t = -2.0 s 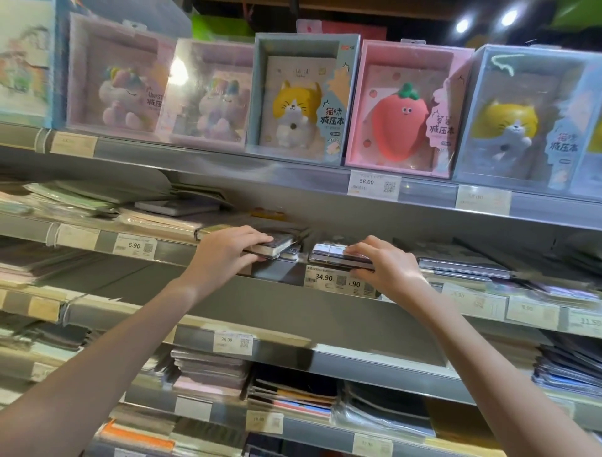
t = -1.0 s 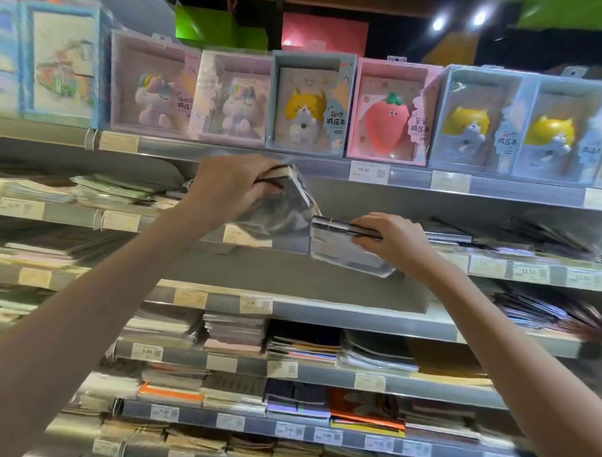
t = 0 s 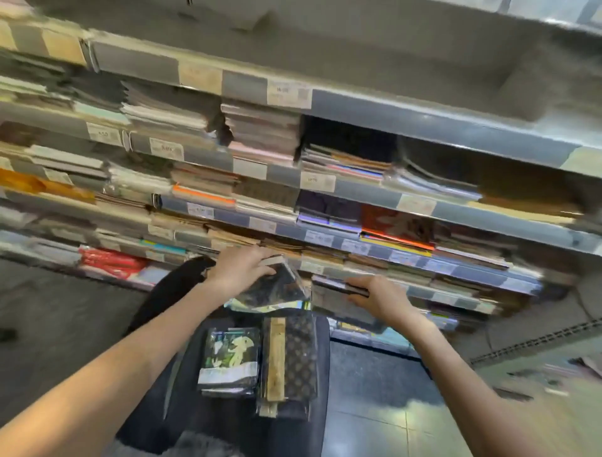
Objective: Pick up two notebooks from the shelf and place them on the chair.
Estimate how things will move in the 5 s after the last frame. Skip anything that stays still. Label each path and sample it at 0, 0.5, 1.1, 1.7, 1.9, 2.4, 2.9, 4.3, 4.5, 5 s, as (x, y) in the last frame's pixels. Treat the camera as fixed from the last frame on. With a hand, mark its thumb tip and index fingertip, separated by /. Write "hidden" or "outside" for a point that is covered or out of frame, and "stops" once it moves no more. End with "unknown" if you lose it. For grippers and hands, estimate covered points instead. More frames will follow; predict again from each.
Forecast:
dark checkered notebook with tan band: (270, 285) (303, 329) (302, 357) (292, 356) stops
green cartoon notebook with white band: (344, 302) (365, 356) (370, 361) (328, 330) (289, 321) (237, 340) stops
left hand: (277, 262)/(282, 247) (302, 329)/(301, 312) (319, 369)/(316, 359) (315, 339)/(317, 330) (273, 335)/(273, 325) (214, 387)/(222, 373) (229, 365)/(230, 353) (429, 100)/(435, 83) (481, 30)/(487, 9) outside
right hand: (348, 291)/(342, 277) (363, 356)/(362, 356) (366, 366)/(360, 357) (330, 354)/(325, 332) (312, 359)/(308, 329) (286, 379)/(285, 350) (286, 367)/(287, 349) (450, 121)/(451, 98) (498, 58)/(499, 29) outside

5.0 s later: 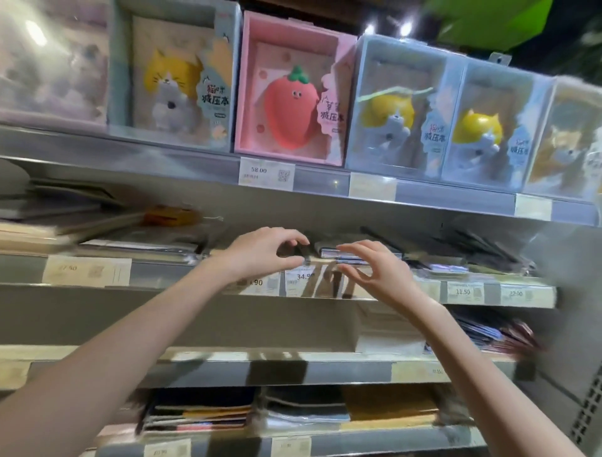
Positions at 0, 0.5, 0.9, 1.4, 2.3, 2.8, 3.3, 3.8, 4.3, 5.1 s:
dark checkered notebook with tan band: (226, 247) (226, 247) (272, 247) (262, 247) (263, 253) (265, 232) (220, 233) outside outside outside
green cartoon notebook with white band: (356, 251) (354, 252) (352, 251) (345, 246) (342, 254) (346, 244) (341, 241) (292, 435) outside outside
left hand: (305, 256)/(311, 240) (332, 256)/(320, 245) (286, 253)/(270, 242) (273, 245)/(261, 245) (273, 270)/(276, 247) (250, 237)/(260, 213) (193, 228)/(210, 189) outside/(166, 435) outside outside
right hand: (338, 263)/(335, 244) (366, 259)/(372, 243) (343, 262)/(349, 242) (339, 257)/(346, 242) (344, 273)/(348, 252) (353, 247)/(351, 235) (350, 244)/(348, 225) (300, 452)/(303, 423) outside outside

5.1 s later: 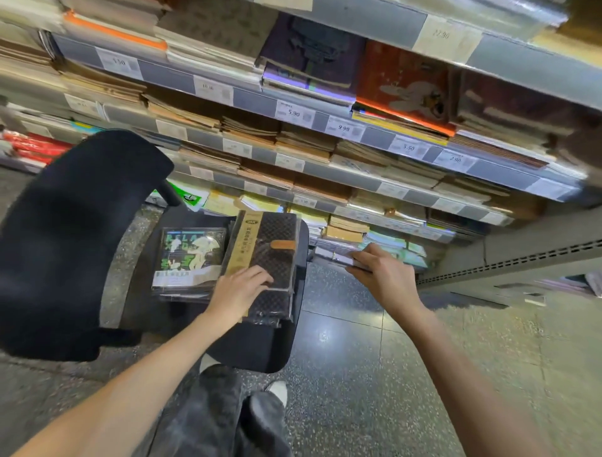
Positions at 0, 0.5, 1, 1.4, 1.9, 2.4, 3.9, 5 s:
green cartoon notebook with white band: (342, 259) (312, 252) (254, 218) (192, 228) (196, 257) (195, 255) hidden hidden
left hand: (267, 289)/(270, 280) (296, 255)/(298, 231) (238, 224)/(240, 215) (160, 234)/(162, 227) (159, 285)/(166, 260) (192, 273)/(201, 255) unknown
right hand: (347, 265)/(348, 255) (320, 263)/(317, 251) (268, 243)/(268, 217) (248, 262)/(259, 227) (251, 275)/(263, 235) (256, 260)/(267, 231) unknown

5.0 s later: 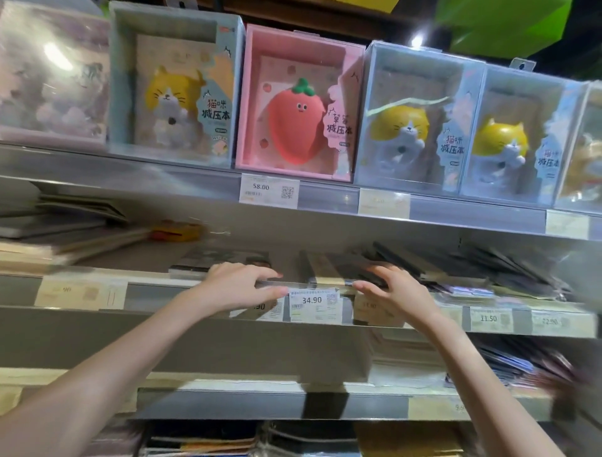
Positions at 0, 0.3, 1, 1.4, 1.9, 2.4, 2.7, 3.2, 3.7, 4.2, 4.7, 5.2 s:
green cartoon notebook with white band: (224, 261) (224, 261) (224, 261) (224, 261) (236, 263) (229, 247) (208, 275) (213, 283) (161, 272) outside outside outside
dark checkered notebook with tan band: (339, 269) (342, 269) (330, 261) (270, 255) (324, 261) (325, 261) (327, 275) (320, 278) (314, 253) (252, 318) outside outside
left hand: (291, 285)/(285, 271) (327, 282)/(314, 261) (318, 260)/(300, 257) (249, 257)/(245, 254) (225, 275)/(233, 261) (198, 242)/(199, 252) (192, 260)/(209, 258) (208, 289)/(221, 271) (173, 261)/(187, 235) (38, 277)/(48, 244) outside outside
right hand: (353, 282)/(360, 266) (354, 278)/(360, 266) (334, 270)/(343, 252) (289, 260)/(287, 244) (340, 271)/(335, 255) (344, 265)/(341, 254) (346, 281)/(341, 264) (336, 296)/(332, 274) (331, 252)/(335, 235) (279, 293)/(278, 253) outside outside

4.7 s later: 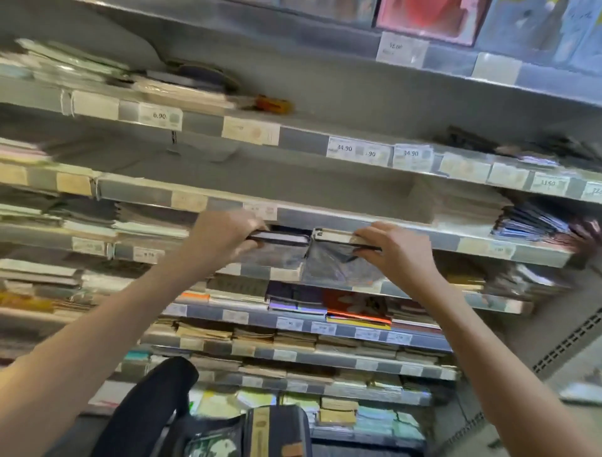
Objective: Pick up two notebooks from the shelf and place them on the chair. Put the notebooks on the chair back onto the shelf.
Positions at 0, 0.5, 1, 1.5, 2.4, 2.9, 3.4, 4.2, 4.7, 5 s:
green cartoon notebook with white band: (275, 247) (242, 373) (211, 433) outside stops
dark checkered notebook with tan band: (343, 256) (302, 371) (279, 401) outside outside stops
dark checkered notebook with tan band: (475, 143) (475, 143) (475, 143) (475, 143) (475, 143) (475, 143) (475, 143) (475, 143) (503, 145) (501, 145)
left hand: (261, 241)/(265, 226) (232, 364)/(238, 350) outside/(204, 437) outside (262, 452)/(264, 429) (300, 340)/(300, 323) (362, 236)/(363, 224) (492, 136)/(486, 128) (507, 151)/(496, 136) (501, 147)/(495, 133)
right hand: (354, 249)/(352, 235) (312, 365)/(308, 353) (291, 409)/(289, 394) outside outside/(294, 439) (320, 350)/(322, 329) (372, 248)/(372, 228) (521, 140)/(524, 130) (508, 140)/(509, 137) (508, 139)/(507, 139)

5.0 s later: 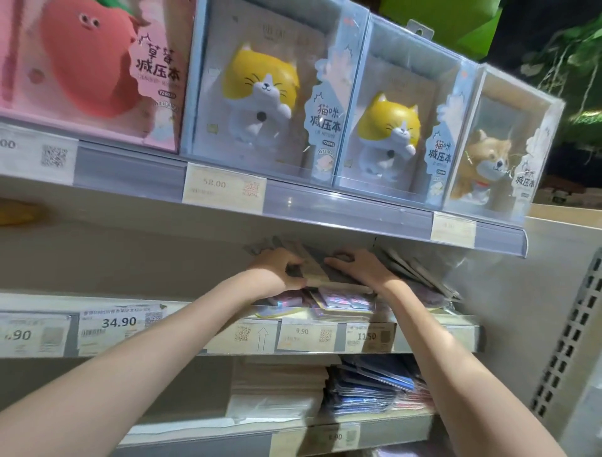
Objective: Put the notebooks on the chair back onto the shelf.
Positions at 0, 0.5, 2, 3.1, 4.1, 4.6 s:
dark checkered notebook with tan band: (323, 268) (293, 249) outside outside outside outside
left hand: (308, 279)/(305, 256) (259, 257)/(264, 246) unknown
right hand: (325, 261)/(330, 258) (290, 232)/(298, 232) outside outside outside outside

